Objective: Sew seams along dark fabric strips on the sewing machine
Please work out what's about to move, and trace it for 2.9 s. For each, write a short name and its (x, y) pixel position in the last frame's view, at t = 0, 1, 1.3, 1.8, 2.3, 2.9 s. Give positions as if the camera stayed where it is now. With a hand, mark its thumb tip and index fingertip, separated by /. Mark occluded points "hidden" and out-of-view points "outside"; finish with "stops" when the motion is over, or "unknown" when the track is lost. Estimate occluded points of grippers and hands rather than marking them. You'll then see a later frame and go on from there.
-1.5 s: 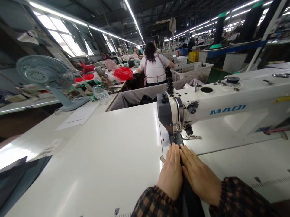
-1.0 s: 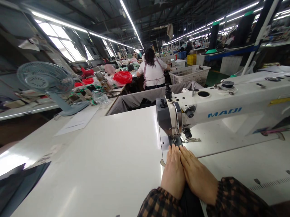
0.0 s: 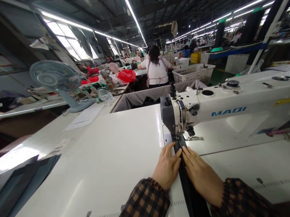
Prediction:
dark fabric strip: (185, 178) (181, 146) stops
left hand: (180, 159)/(183, 152) (178, 160)/(181, 146) (177, 161)/(182, 147) (177, 161)/(183, 147) (180, 163)/(185, 155) (181, 163)/(185, 157)
right hand: (187, 167)/(181, 153) (190, 166)/(180, 151) (189, 168)/(181, 153) (189, 161)/(181, 148) (190, 159)/(187, 161) (190, 160)/(187, 161)

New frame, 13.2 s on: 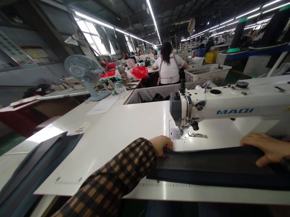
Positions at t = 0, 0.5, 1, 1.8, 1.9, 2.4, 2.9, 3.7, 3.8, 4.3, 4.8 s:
dark fabric strip: (215, 166) (188, 182) (190, 177) (192, 166) (193, 167) (193, 176) (185, 178) (188, 182) (187, 183) (188, 169) (188, 166)
left hand: (168, 154)/(170, 151) (154, 154)/(162, 148) (191, 172)/(192, 162) (190, 174)/(190, 159) (191, 175)/(191, 160) (188, 171)/(192, 156) (174, 166)/(173, 153) (181, 160)/(182, 147) (182, 159)/(183, 148) (182, 150)/(182, 138) (182, 146)/(183, 136)
right hand: (244, 143)/(241, 139) (243, 176)/(236, 175) (195, 170)/(193, 163) (191, 146)/(194, 147) (191, 146)/(194, 147) (195, 169)/(191, 153) (186, 164)/(182, 150) (187, 162)/(182, 148) (187, 163)/(182, 148) (187, 152)/(182, 140) (186, 148)/(181, 137)

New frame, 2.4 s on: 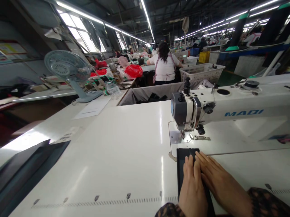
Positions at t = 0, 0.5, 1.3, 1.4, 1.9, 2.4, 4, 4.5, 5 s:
dark fabric strip: (202, 186) (193, 190) (197, 194) (196, 195) (196, 178) (195, 175) hidden outside (204, 192)
left hand: (195, 181)/(198, 162) (180, 176)/(177, 161) (187, 169)/(186, 153) (188, 167)/(187, 153) (186, 157)/(186, 143) (186, 151)/(186, 140) unknown
right hand: (202, 177)/(197, 159) (192, 172)/(186, 157) (193, 170)/(186, 154) (193, 171)/(187, 154) (193, 158)/(186, 145) (191, 154)/(184, 142) unknown

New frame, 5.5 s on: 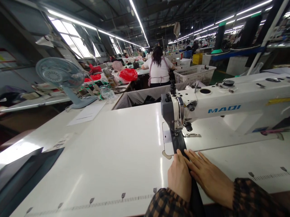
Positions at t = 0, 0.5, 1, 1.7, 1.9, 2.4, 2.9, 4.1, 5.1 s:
dark fabric strip: (194, 187) (185, 178) (186, 177) (188, 181) (178, 142) (183, 176) (181, 170) (180, 143) (181, 143)
left hand: (180, 167)/(179, 151) (178, 159)/(183, 149) (175, 157)/(179, 142) (178, 155)/(182, 141) (180, 168)/(183, 148) (177, 150)/(181, 150) (178, 151)/(179, 140) (176, 156)/(182, 144) (181, 161)/(184, 158)
right hand: (193, 172)/(184, 158) (190, 167)/(185, 152) (186, 161)/(180, 147) (186, 157)/(178, 143) (187, 157)/(179, 144) (184, 160)/(180, 148) (184, 158)/(178, 144) (188, 163)/(180, 148) (190, 159)/(184, 158)

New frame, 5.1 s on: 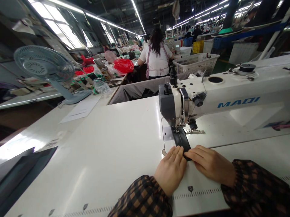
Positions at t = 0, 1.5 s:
dark fabric strip: (182, 142) (162, 102)
left hand: (184, 163)/(186, 159) (174, 143)/(175, 140)
right hand: (193, 160)/(186, 159) (188, 149)/(181, 145)

